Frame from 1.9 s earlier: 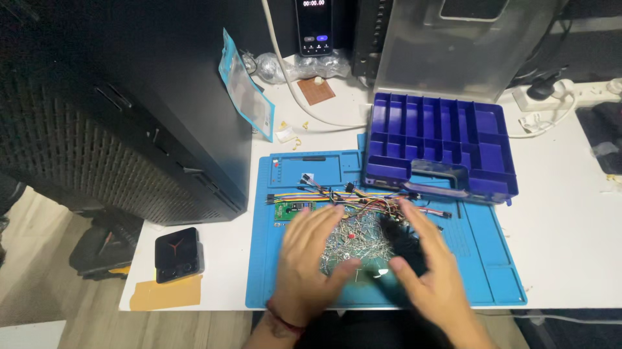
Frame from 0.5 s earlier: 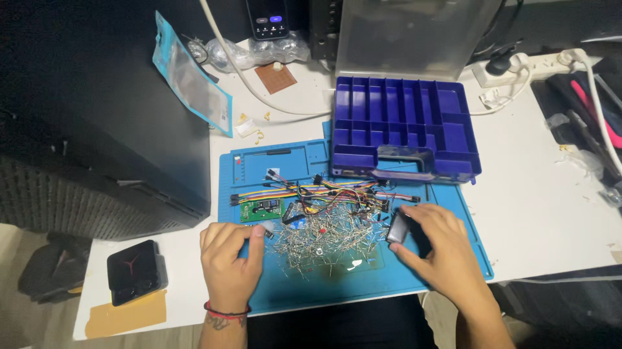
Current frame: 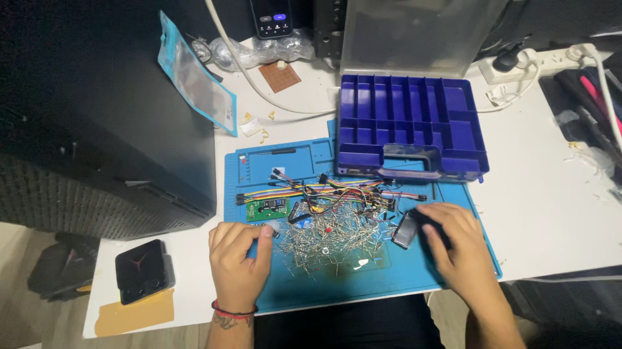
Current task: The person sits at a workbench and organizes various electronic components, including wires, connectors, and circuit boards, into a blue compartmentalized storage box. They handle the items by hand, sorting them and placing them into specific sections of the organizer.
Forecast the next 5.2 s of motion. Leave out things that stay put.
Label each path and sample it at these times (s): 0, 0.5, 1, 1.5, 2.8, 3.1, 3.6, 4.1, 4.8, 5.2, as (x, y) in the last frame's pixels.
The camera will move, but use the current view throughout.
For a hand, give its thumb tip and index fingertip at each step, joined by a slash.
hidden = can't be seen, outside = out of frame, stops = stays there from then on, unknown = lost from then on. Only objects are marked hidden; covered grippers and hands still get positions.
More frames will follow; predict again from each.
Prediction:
left hand: (267, 228)/(268, 238) (275, 230)/(276, 232) (261, 106)/(258, 91) (277, 63)/(281, 17) (253, 142)/(254, 145) (279, 161)/(271, 187) (274, 163)/(256, 189) (289, 168)/(272, 190) (284, 167)/(266, 190) (283, 168)/(263, 190)
right hand: (426, 228)/(419, 209) (418, 230)/(406, 215) (442, 218)/(428, 216) (440, 223)/(427, 218) (388, 202)/(380, 196) (344, 198)/(339, 193) (343, 203)/(338, 198) (352, 202)/(348, 196) (344, 203)/(340, 197) (344, 204)/(339, 197)

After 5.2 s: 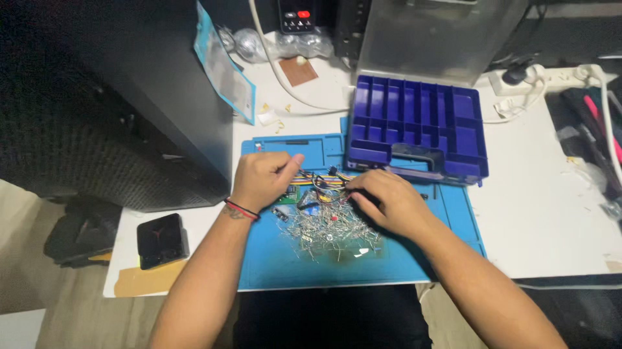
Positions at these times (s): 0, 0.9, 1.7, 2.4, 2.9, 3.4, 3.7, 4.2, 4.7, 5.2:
left hand: (299, 157)/(278, 177) (302, 157)/(284, 177) (302, 156)/(283, 178) (303, 156)/(284, 178) (303, 157)/(285, 177) (302, 156)/(283, 179) (303, 155)/(282, 178) (303, 156)/(282, 178) (301, 156)/(283, 177) (277, 221)/(283, 205)

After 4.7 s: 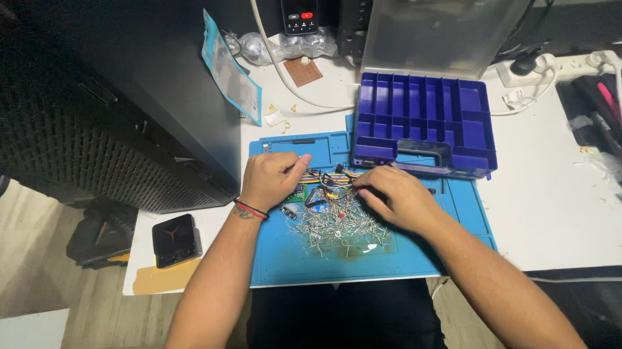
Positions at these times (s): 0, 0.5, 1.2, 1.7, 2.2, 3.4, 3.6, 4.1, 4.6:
small component with grey knob: (290, 210) (291, 212) (356, 177) (362, 180) (383, 125) (364, 132) stops
thin black V-shaped component: (313, 199) (313, 199) (313, 199) (313, 199) (313, 199) (313, 199) (313, 199) (320, 186) (328, 170)
left hand: (306, 156)/(289, 177) (285, 220)/(291, 205) (369, 184)/(349, 173) (363, 182)/(354, 173) (311, 147)/(315, 151) (277, 131)/(284, 159) (275, 132)/(278, 162) (271, 130)/(279, 157) (331, 175)/(329, 159)
right hand: (360, 193)/(355, 186) (359, 192)/(354, 187) (355, 197)/(362, 166) (362, 189)/(364, 166) (382, 137)/(388, 115) (366, 182)/(360, 176) (355, 191)/(351, 188) (307, 202)/(315, 197) (331, 180)/(342, 183)

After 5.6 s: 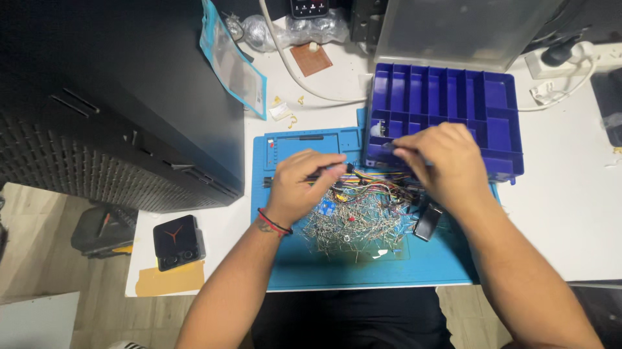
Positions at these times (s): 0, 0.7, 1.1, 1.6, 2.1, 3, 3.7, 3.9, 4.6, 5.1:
small blue block component: (327, 207) (327, 207) (327, 207) hidden hidden (353, 177) (353, 178) (360, 169) (393, 131) (393, 131)
left hand: (343, 169)/(346, 159) (318, 153)/(316, 169) (314, 144)/(302, 174) (283, 134)/(300, 158) (345, 195)/(338, 173) (345, 176)/(344, 166) (343, 179)/(345, 169) (340, 172)/(342, 154) (298, 143)/(300, 136) (286, 198)/(280, 190)
right hand: (398, 147)/(399, 144) (394, 150)/(396, 142) (334, 213)/(329, 207) (324, 213)/(320, 208) (355, 188)/(352, 182) (352, 186)/(361, 172) (354, 187)/(356, 167) (364, 176)/(367, 157) (397, 135)/(413, 102) (513, 168)/(523, 147)

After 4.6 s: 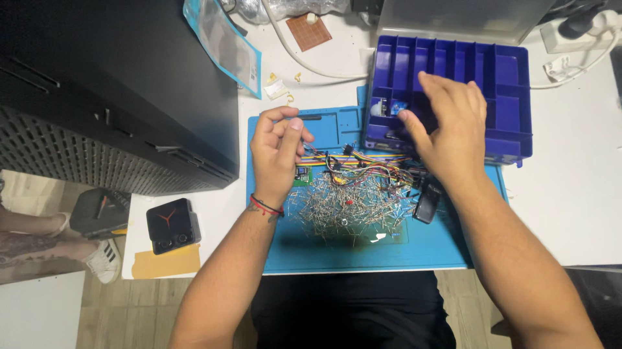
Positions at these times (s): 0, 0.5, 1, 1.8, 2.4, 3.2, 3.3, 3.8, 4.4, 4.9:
tiny resistor with wire leads: hidden hidden hidden hidden hidden hidden (338, 193) (355, 211) (371, 157) (367, 164)
left hand: (294, 122)/(296, 115) (281, 181)/(274, 172) (319, 245)/(313, 225) (331, 212)/(324, 210) (330, 205)/(324, 206) (336, 195)/(336, 181) (338, 199)/(337, 181) (353, 211)/(352, 190) (376, 163)/(375, 145) (364, 169)/(365, 168)
right hand: (401, 114)/(419, 76) (527, 149)/(539, 125) (400, 234)/(403, 224) (387, 233)/(392, 212) (390, 229)/(393, 213) (394, 230)/(397, 216) (393, 227)/(394, 212) (356, 216)/(356, 208) (376, 153)/(382, 150) (366, 164)/(373, 161)

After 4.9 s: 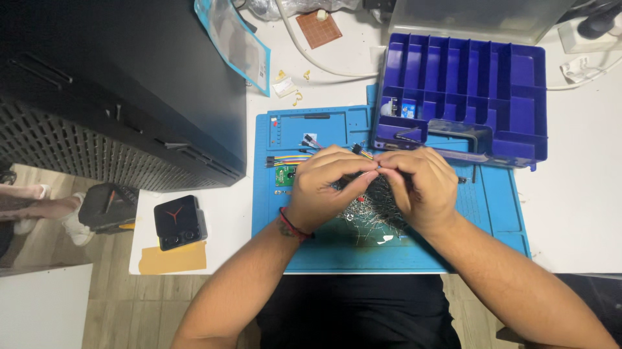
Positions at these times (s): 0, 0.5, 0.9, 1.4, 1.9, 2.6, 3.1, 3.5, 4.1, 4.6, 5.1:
tiny resistor with wire leads: (377, 166) (376, 169) (376, 170) (376, 172) (379, 169) (378, 175) (380, 175) (382, 186) (383, 193) (384, 192) (381, 182)
left hand: (375, 171)/(376, 169) (371, 168)/(373, 169) (371, 168)/(373, 171) (371, 169)/(375, 172) (375, 170)/(377, 164) (371, 173)/(373, 175) (376, 176)/(376, 174) (378, 185)/(380, 186) (380, 191)/(383, 193) (379, 193)/(381, 195) (377, 183)/(381, 183)
right hand: (377, 165)/(384, 163) (375, 170)/(380, 163) (376, 167)/(376, 170) (377, 169)/(376, 172) (380, 165)/(379, 167) (379, 173)/(383, 170) (386, 169)/(387, 172) (381, 185)/(389, 185) (378, 191)/(387, 196) (379, 188)/(390, 191) (379, 181)/(385, 180)

